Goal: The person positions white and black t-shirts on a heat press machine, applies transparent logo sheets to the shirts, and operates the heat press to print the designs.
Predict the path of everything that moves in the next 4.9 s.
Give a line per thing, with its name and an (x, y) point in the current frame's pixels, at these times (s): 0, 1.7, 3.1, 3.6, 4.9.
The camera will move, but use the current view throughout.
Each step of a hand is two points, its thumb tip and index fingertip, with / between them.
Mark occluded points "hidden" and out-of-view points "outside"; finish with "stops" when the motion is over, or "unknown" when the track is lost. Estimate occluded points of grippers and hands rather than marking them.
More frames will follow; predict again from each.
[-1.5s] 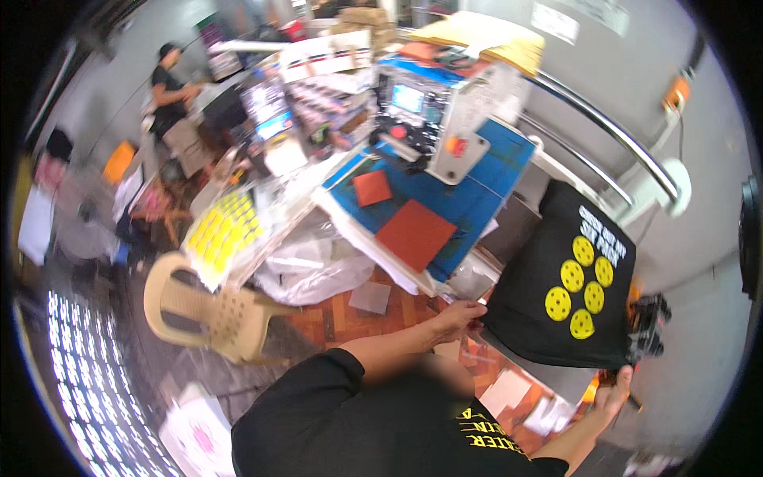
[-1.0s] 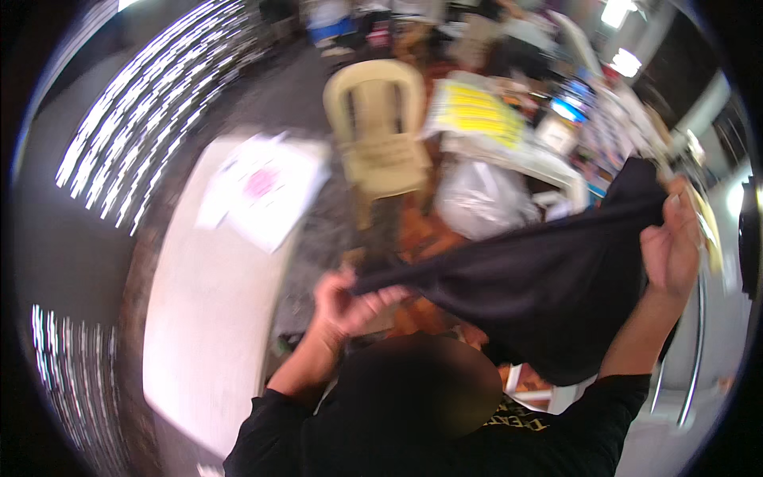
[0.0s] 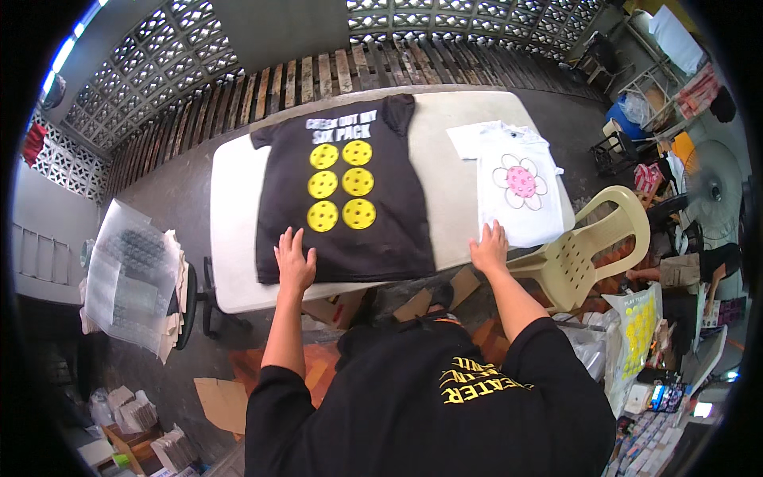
black t-shirt with yellow ball print: (341, 191) (381, 151) stops
white t-shirt with pink flower print: (519, 182) (496, 201) (569, 361) (574, 429) outside
clear backing film sheet: hidden (537, 402) (574, 372) (575, 380) (575, 380)
left hand: (312, 251)/(298, 231) (444, 142)/(429, 130) (525, 325)/(531, 319) (556, 405)/(561, 406) outside
right hand: (468, 242)/(481, 226) (516, 414)/(514, 413) (553, 379)/(551, 377) (509, 432)/(515, 432) outside

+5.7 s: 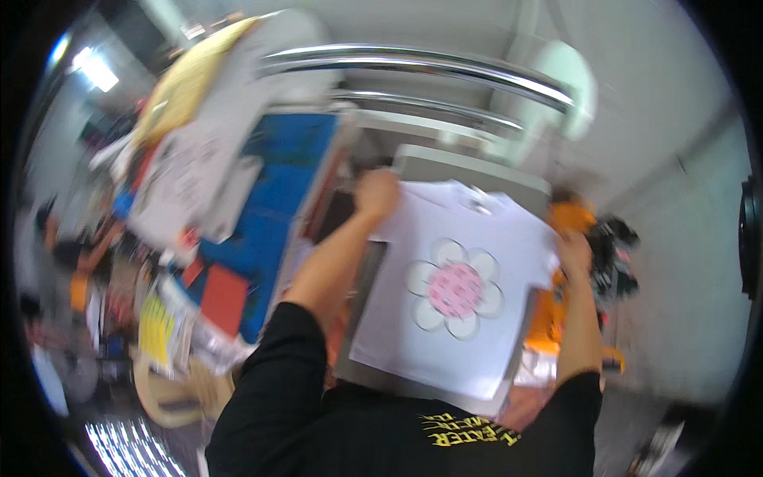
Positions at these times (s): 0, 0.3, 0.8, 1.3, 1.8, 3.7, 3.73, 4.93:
white t-shirt with pink flower print: (453, 290) (464, 255) (467, 234) (462, 244) (427, 288) hidden hidden hidden
sliding heat press head with blue plate: (227, 203) (227, 203) (227, 203) (227, 203) (227, 203) (392, 221) (403, 223) (439, 258)
plain white t-shirt: hidden hidden hidden hidden hidden (97, 320) (97, 320) (262, 266)
left hand: (402, 186)/(401, 189) (401, 157)/(399, 159) (460, 193)/(459, 171) (380, 285)/(372, 278) (306, 302)/(293, 290) (116, 355)/(106, 354) (106, 361)/(96, 362) (230, 228)/(233, 221)
right hand: (565, 243)/(567, 241) (556, 201)/(553, 204) (481, 195)/(498, 179) (513, 321)/(523, 309) (493, 321)/(506, 310) (508, 316)/(564, 313) (517, 313)/(569, 312) (562, 346)/(601, 340)

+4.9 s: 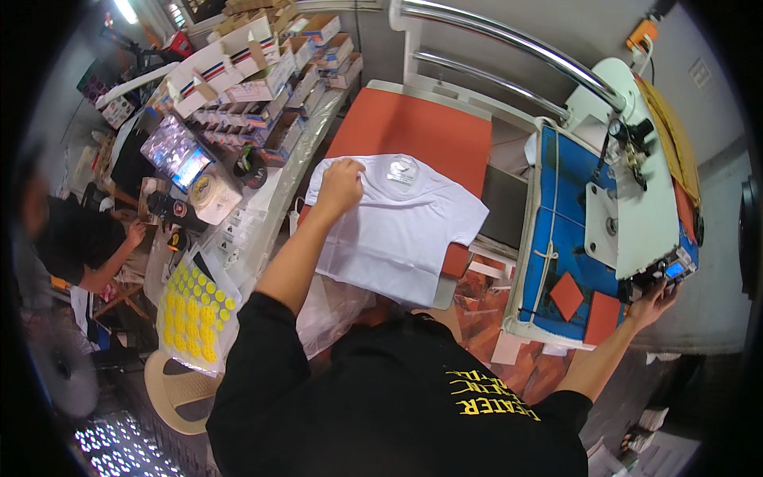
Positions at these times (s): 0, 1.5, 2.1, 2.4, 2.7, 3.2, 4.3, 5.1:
plain white t-shirt: (387, 227) (391, 228) (395, 229) (401, 212) (404, 200) (419, 165) (418, 151) (418, 175)
left hand: (357, 178)/(361, 170) (353, 175)/(359, 170) (358, 157)/(358, 153) (360, 123)/(357, 126) (357, 117)/(351, 119) (390, 89)/(386, 82) (343, 193)/(332, 195) (369, 97)/(361, 99)
right hand: (664, 281)/(675, 281) (451, 255)/(453, 251) (455, 185)/(461, 186) (478, 148)/(487, 154) (487, 147)/(491, 151) (486, 117)/(493, 117) (466, 224)/(471, 230) (491, 136)/(499, 142)

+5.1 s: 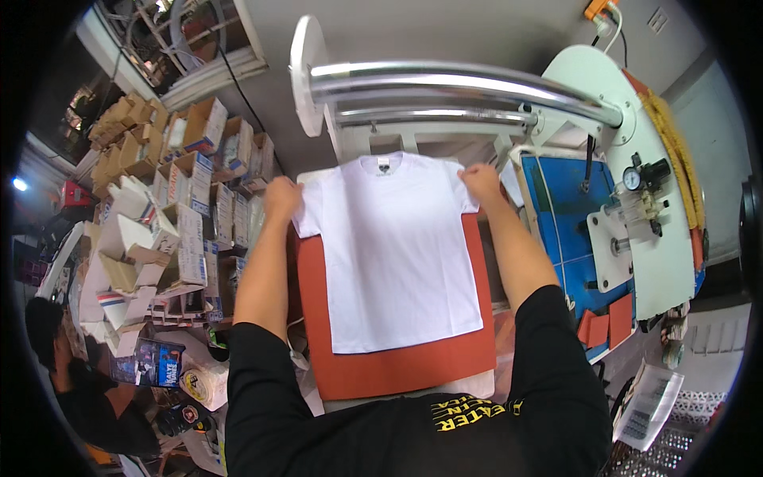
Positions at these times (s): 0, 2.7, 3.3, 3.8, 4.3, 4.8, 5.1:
transfer sheet with yellow balls: hidden outside (240, 448) (386, 285) (370, 264) (375, 274) (383, 289)
black-handled scissors: hidden hidden hidden (491, 322) (445, 336) (438, 342) (438, 327)
left hand: (300, 186)/(292, 191) (264, 457)/(253, 464) (294, 424)/(287, 409) (324, 259)/(321, 243) (366, 295)/(366, 281) (424, 305)/(429, 300) (426, 315)/(431, 313)

